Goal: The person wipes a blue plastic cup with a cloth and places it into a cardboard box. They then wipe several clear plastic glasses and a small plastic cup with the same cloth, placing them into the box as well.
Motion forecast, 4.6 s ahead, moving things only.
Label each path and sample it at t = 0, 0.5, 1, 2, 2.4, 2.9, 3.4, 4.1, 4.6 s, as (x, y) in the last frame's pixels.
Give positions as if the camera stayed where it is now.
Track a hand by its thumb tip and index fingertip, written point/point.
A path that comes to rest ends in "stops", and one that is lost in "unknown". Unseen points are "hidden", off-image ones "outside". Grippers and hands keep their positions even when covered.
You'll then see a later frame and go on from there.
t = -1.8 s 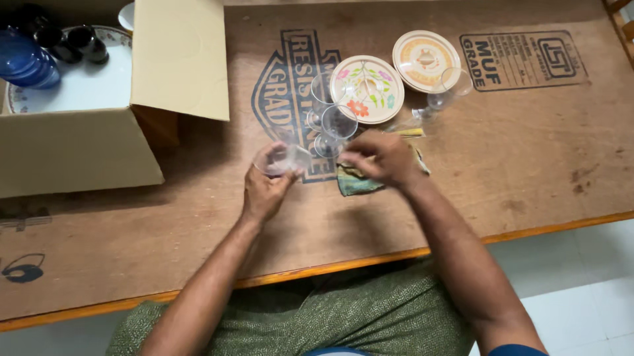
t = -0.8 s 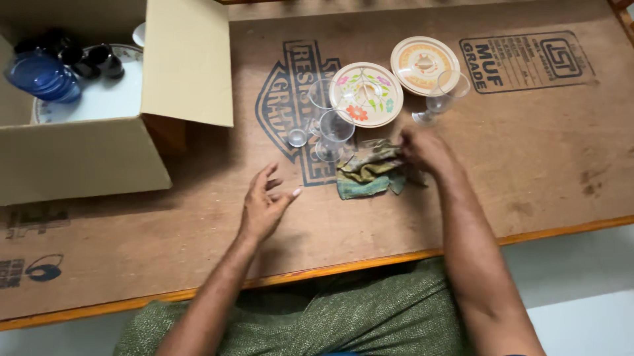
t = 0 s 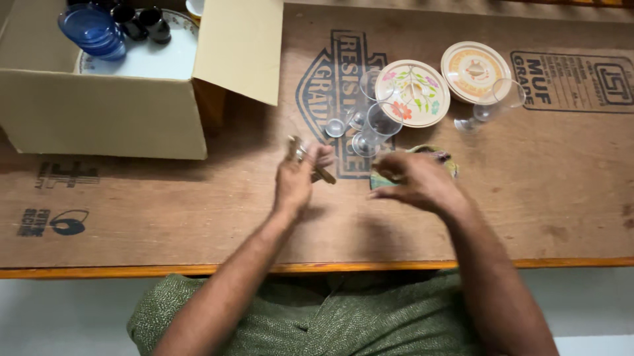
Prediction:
green and yellow cloth: (416, 166) (385, 194) (329, 125) (334, 147) (301, 103) (307, 151) (303, 165) (260, 119) (319, 146)
gold spoons in plastic wrap: (311, 160) (319, 146) (315, 116) (280, 107) (300, 159) (290, 130) (275, 139) (251, 127) (246, 116)
left hand: (315, 148)/(322, 145) (323, 146)/(327, 134) (311, 140)/(306, 113) (282, 116)/(284, 96) (298, 138)/(286, 125) (284, 125)/(301, 108) (253, 94)/(259, 91) (245, 107)/(254, 98) (216, 86)/(223, 77)
right hand: (372, 197)/(377, 165) (391, 190)/(397, 181) (331, 123)/(326, 118) (353, 151)/(343, 128) (307, 120)/(299, 110) (301, 124)/(298, 135) (307, 158)/(304, 164) (273, 143)/(264, 121) (336, 120)/(314, 123)

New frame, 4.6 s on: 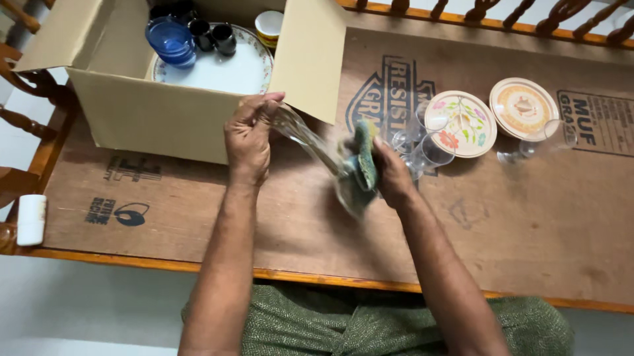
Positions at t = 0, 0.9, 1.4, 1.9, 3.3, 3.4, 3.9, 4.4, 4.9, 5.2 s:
clear plastic tumbler: (383, 148) (383, 148) (383, 148) (383, 148) (383, 148) (383, 148) (364, 164) (397, 173) (398, 172) (404, 183)
green and yellow cloth: (360, 168) (368, 146) (336, 212) (321, 91) (550, 169) (519, 171) (432, 181) (413, 195) (421, 197) (444, 177)
gold spoons in plastic wrap: (305, 138) (332, 173) (314, 140) (261, 61) hidden hidden hidden hidden hidden hidden
left hand: (274, 107)/(280, 99) (316, 121)/(316, 114) (293, 109)/(287, 102) (219, 66)/(218, 59) (397, 161)/(372, 90) (398, 164)/(363, 103) (372, 163)/(358, 147) (395, 195)/(393, 152) (402, 183)/(383, 152) (411, 205)/(408, 159)
right hand: (375, 144)/(353, 145) (398, 115)/(361, 127) (342, 162)/(333, 172) (307, 47)/(310, 58) (598, 193)/(575, 146) (552, 197)/(529, 159) (418, 221)/(415, 180) (378, 210)/(378, 178) (381, 206)/(401, 170) (435, 197)/(434, 154)

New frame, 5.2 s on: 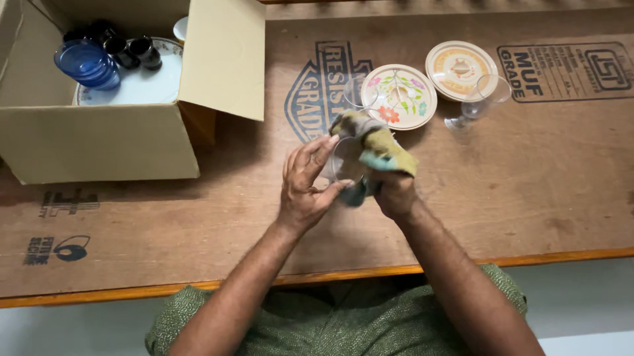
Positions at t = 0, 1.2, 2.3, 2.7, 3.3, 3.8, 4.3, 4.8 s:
clear plastic tumbler: (335, 163) (315, 162) (279, 141) (263, 135) (315, 166) (303, 164) (299, 167) (304, 159)
green and yellow cloth: (372, 150) (354, 153) (308, 124) (285, 115) (339, 151) (336, 163) (338, 163) (339, 151)
clear stemmed glass: hidden hidden (340, 122) (321, 118) (311, 97) stops
left hand: (349, 184)/(334, 138) (329, 175)/(318, 138) (300, 145)/(271, 112) (284, 133)/(246, 106) (329, 173)/(316, 135) (318, 179)/(302, 134) (326, 184)/(324, 147) (322, 174)/(306, 135)
right hand: (365, 172)/(361, 129) (333, 161)/(338, 141) (351, 140)/(340, 128) (332, 120)/(319, 111) (349, 161)/(330, 158) (335, 202)/(321, 172) (334, 178)/(324, 168) (349, 161)/(335, 146)

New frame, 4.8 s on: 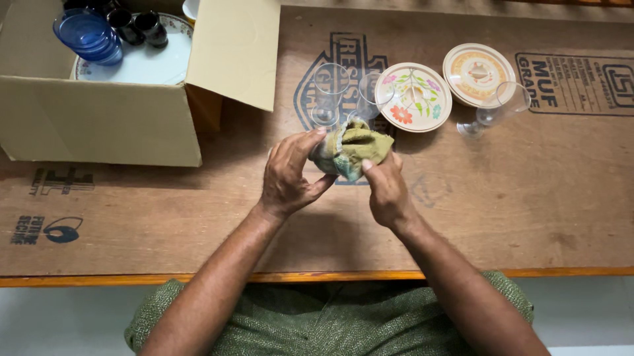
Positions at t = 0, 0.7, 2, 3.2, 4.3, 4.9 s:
clear plastic tumbler: (317, 156) (318, 158) (331, 165) (335, 171) (334, 168) (340, 160)
green and yellow cloth: (354, 150) (348, 158) (327, 162) (324, 161) (323, 159) (321, 149)
left hand: (334, 172)/(321, 131) (339, 184)/(342, 152) (310, 143)/(313, 128) (314, 143)/(317, 128) (318, 152)/(318, 127) (326, 152)/(332, 146)
right hand: (364, 161)/(350, 144) (357, 218)/(324, 169) (351, 221)/(326, 172) (349, 234)/(330, 175) (352, 224)/(328, 162) (329, 200)/(329, 159)

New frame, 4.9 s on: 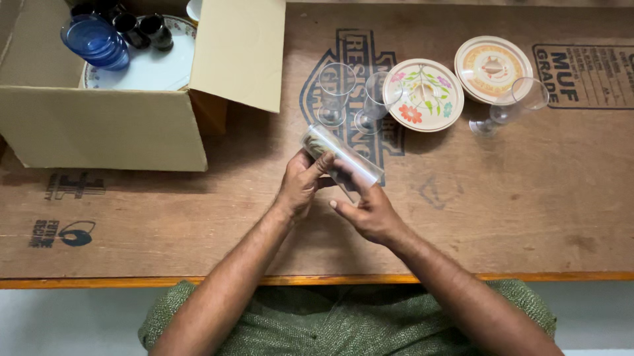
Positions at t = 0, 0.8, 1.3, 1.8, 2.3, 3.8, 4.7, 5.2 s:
clear plastic tumbler: (342, 161) (314, 128) (340, 198) (344, 170) (340, 160) (339, 166) (335, 173) (319, 176)
green and yellow cloth: (323, 151) (369, 136) (364, 171) (377, 173) (383, 161) (352, 168) (346, 153) (350, 180)
left hand: (328, 154)/(334, 148) (314, 132)/(311, 118) (346, 172)/(359, 150) (302, 138)/(330, 138) (328, 150)/(318, 133) (320, 147)/(331, 129) (367, 188)/(344, 138) (356, 192)/(347, 156)
right hand: (331, 202)/(331, 161) (378, 172)/(381, 171) (348, 189)/(370, 135) (393, 142)/(394, 137) (403, 150)/(403, 144) (335, 185)/(368, 127) (352, 178)/(354, 141) (337, 209)/(336, 183)

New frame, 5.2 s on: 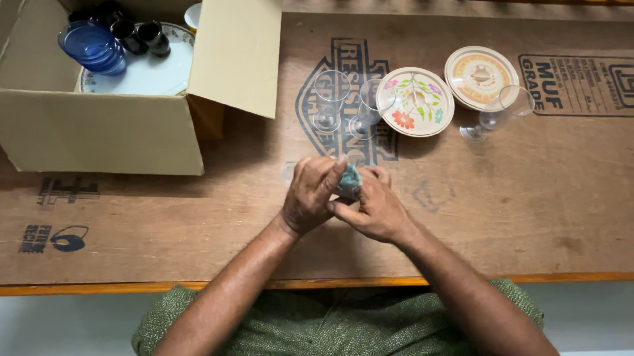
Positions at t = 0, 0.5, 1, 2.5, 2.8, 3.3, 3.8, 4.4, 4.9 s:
clear plastic tumbler: (317, 177) (320, 172) (324, 159) (340, 145) (335, 154) (349, 179) (337, 143) (348, 176) (348, 172)
green and yellow cloth: (348, 181) (366, 172) (397, 147) (387, 158) (350, 157) (373, 187) (405, 140) (369, 196) (416, 144)
left hand: (354, 193)/(345, 157) (359, 199)/(361, 163) (344, 177)/(317, 137) (328, 166)/(311, 126) (329, 161)/(313, 143) (349, 208)/(347, 156) (319, 156)/(307, 128) (347, 189)/(340, 151) (348, 169)/(331, 147)
right hand: (335, 210)/(334, 184) (342, 190)/(338, 176) (408, 147)/(389, 146) (370, 162)/(379, 151) (345, 198)/(336, 158) (374, 209)/(370, 169) (405, 156)/(393, 129) (363, 195)/(360, 165) (431, 175)/(425, 142)

